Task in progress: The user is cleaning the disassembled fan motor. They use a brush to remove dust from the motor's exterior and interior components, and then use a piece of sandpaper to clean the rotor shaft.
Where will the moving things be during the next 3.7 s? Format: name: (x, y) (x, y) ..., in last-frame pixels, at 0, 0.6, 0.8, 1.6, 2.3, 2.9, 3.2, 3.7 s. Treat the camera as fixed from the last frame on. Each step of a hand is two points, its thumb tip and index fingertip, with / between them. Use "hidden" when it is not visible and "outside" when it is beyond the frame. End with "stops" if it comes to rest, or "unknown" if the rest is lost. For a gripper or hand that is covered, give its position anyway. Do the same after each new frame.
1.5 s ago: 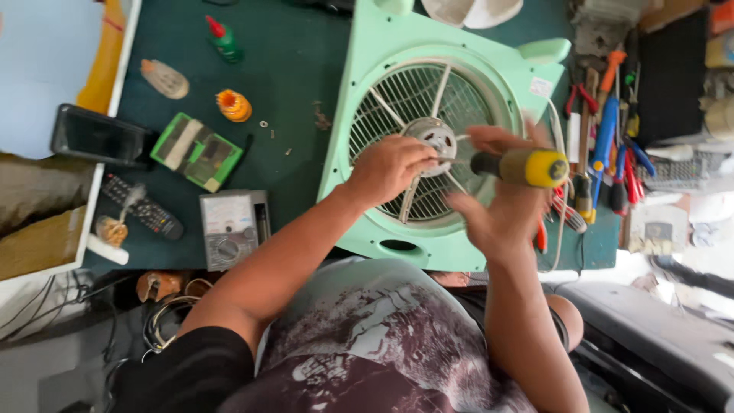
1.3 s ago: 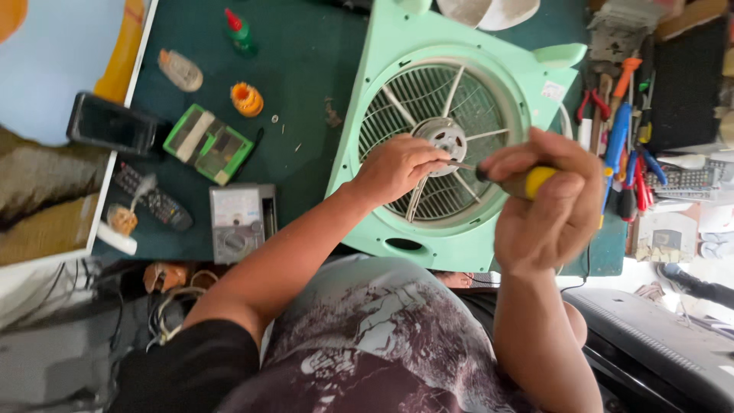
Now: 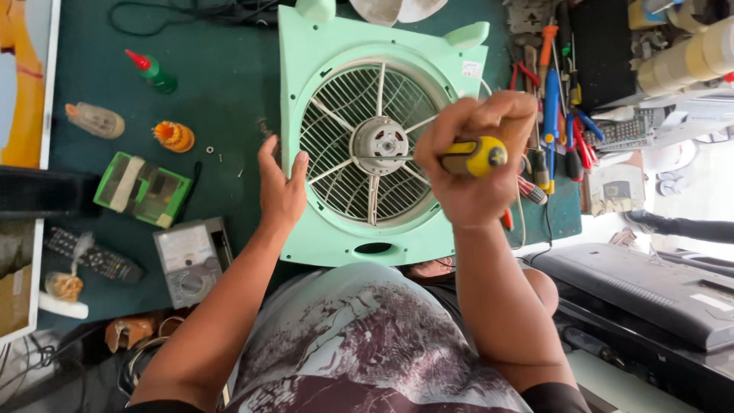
yellow and black screwdriver: (461, 157) (470, 152) (463, 155) (455, 145) (466, 154) (469, 146) (465, 134) (446, 145)
left hand: (301, 156)/(275, 139) (316, 166)/(282, 142) (315, 168)/(281, 143) (314, 168)/(280, 141) (322, 172)/(286, 143) (320, 168)/(282, 140) (334, 169)/(311, 142) (362, 167)/(357, 155)
right hand: (509, 160)/(482, 125) (535, 159)/(496, 114) (535, 138)/(465, 125) (519, 128)/(471, 126) (402, 145)/(418, 117) (404, 150)/(416, 139) (392, 155)/(408, 138) (388, 153)/(397, 145)

